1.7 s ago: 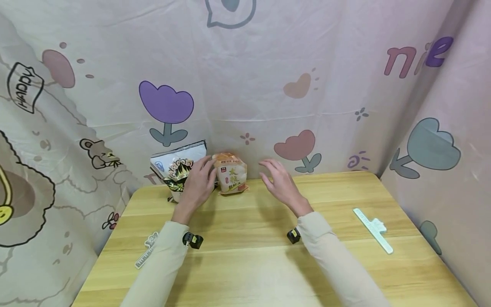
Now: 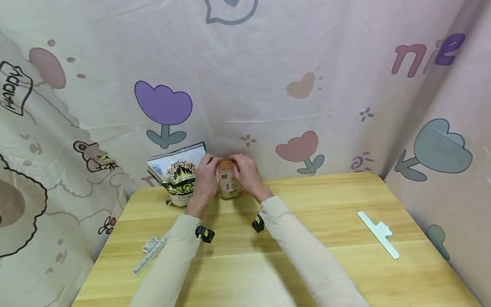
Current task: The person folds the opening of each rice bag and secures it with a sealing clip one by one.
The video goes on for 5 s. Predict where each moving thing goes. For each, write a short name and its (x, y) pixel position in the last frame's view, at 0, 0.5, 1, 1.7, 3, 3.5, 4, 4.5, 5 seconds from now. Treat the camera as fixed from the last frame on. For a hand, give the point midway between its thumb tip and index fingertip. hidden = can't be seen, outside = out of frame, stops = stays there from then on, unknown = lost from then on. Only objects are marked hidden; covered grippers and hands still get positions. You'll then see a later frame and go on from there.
small orange rice bag: (228, 180) (228, 182) (230, 185) (236, 196) (248, 220) (256, 227) (260, 235) (260, 234) (264, 234)
left hand: (215, 162) (215, 167) (217, 172) (224, 182) (237, 204) (246, 212) (249, 217) (247, 216) (253, 217)
right hand: (225, 162) (226, 166) (229, 172) (236, 183) (247, 203) (257, 212) (258, 220) (260, 218) (273, 213)

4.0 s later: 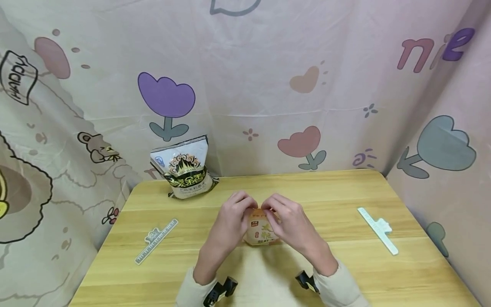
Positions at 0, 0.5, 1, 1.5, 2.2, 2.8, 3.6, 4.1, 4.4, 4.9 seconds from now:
left hand: (250, 210) (248, 209) (254, 210) (263, 211) (263, 211) (260, 209) (263, 211) (260, 211) (258, 210) (255, 208)
right hand: (259, 213) (260, 211) (274, 206) (270, 211) (266, 216) (269, 215) (275, 217) (264, 214) stops

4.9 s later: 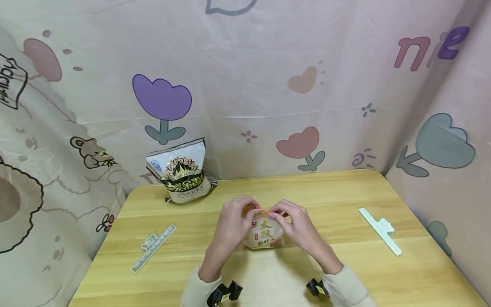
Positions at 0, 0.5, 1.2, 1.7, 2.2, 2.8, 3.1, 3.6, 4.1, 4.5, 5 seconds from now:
right hand: (265, 216) (269, 220) (276, 223) (278, 224) (278, 222) (281, 220) (292, 214) (321, 201) (342, 199) (362, 200) (378, 207)

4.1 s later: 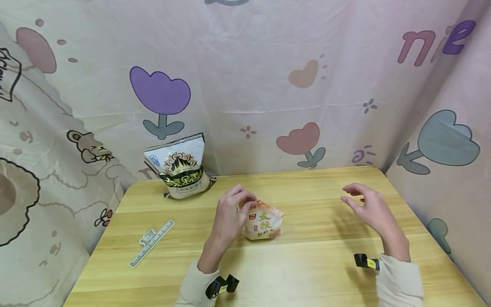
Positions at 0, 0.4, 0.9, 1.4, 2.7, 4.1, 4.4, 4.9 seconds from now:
right hand: (342, 195) (362, 197) (378, 205) (385, 216) (383, 220) (378, 217) (376, 216) (373, 213)

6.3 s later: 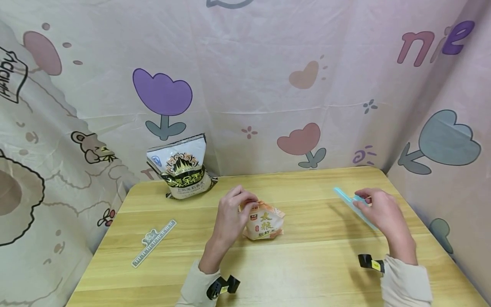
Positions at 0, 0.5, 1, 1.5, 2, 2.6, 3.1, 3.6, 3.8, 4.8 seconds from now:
light teal sealing clip: (355, 207) (346, 202) (337, 200) (328, 202) (320, 201) (311, 200) (303, 202) (296, 205) (295, 207) (282, 210)
right hand: (353, 200) (345, 199) (337, 200) (328, 201) (322, 199) (312, 198) (304, 199) (297, 202) (295, 204) (285, 207)

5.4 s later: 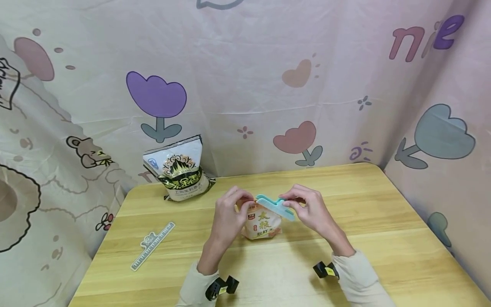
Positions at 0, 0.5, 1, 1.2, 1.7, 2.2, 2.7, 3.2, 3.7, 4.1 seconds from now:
light teal sealing clip: (275, 207) (273, 207) (272, 208) (271, 208) (268, 208) stops
right hand: (277, 203) (275, 203) (272, 204) (271, 203) (268, 203) stops

